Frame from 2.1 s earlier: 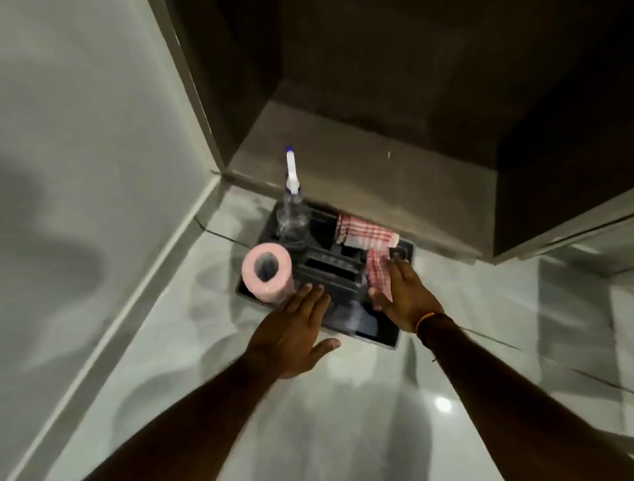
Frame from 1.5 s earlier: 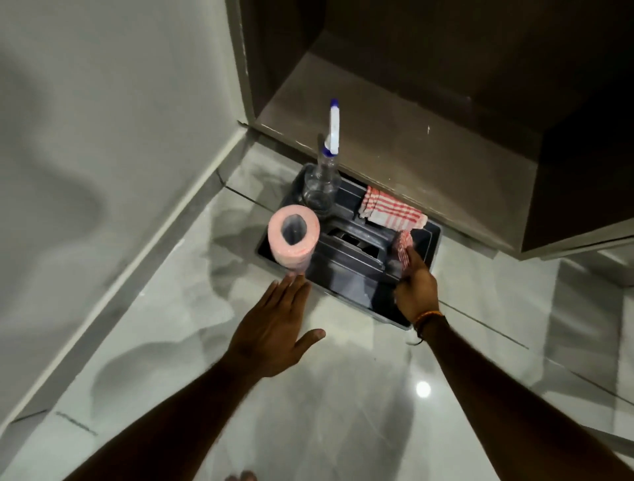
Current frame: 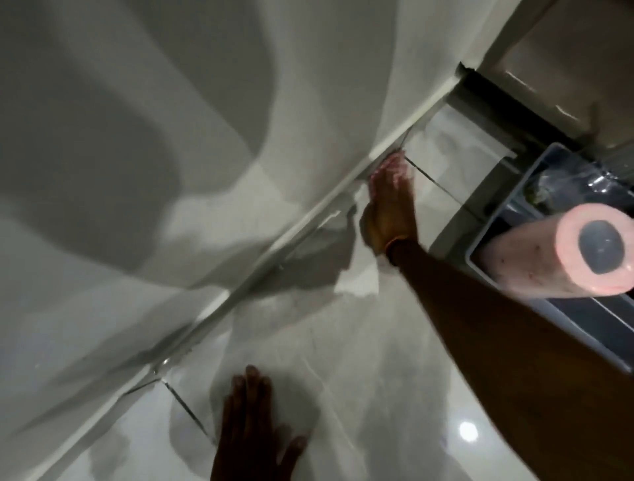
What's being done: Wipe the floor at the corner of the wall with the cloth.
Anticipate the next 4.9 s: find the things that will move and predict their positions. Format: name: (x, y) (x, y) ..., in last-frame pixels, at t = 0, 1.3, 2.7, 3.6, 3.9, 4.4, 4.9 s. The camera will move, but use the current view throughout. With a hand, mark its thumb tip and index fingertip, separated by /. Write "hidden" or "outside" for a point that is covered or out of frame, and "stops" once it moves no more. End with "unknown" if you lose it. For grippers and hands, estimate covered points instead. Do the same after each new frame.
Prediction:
red and white checked cloth: (391, 174) (395, 172) (378, 203) (300, 286) (353, 220) (243, 336) (227, 352)
left hand: (301, 426)/(266, 381) (289, 437)/(264, 385) (289, 440)/(263, 381) (283, 449)/(260, 386) (283, 452)/(259, 386) (261, 480)/(233, 411) outside/(228, 418)
right hand: (376, 209)/(387, 167) (378, 192)/(389, 162) (375, 230)/(379, 192) (255, 335)/(276, 273) (308, 241)/(346, 207) (218, 382)/(218, 328) (203, 407)/(199, 351)

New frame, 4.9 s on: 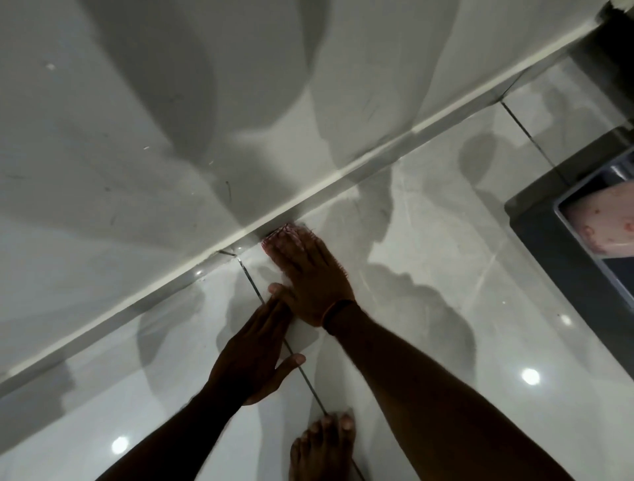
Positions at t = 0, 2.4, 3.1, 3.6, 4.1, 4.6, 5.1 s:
red and white checked cloth: (297, 246) (385, 199) (452, 158) (468, 133) (298, 251) (300, 249) (472, 132)
left hand: (306, 352)/(288, 299) (308, 346)/(288, 301) (302, 357)/(287, 306) (307, 353)/(288, 304) (309, 355)/(285, 309) stops
right hand: (271, 283)/(274, 239) (327, 240)/(356, 186) (383, 183)/(427, 144) (419, 153)/(454, 126) (265, 286)/(269, 244) (279, 277)/(269, 243) (445, 146)/(462, 122)

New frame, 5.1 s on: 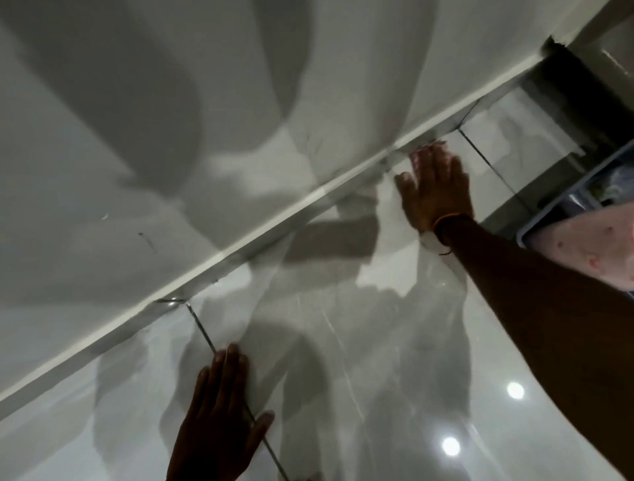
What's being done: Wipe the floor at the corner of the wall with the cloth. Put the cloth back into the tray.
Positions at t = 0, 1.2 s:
red and white checked cloth: (432, 161) outside
left hand: (269, 412)/(239, 358) outside
right hand: (406, 175)/(422, 150) outside

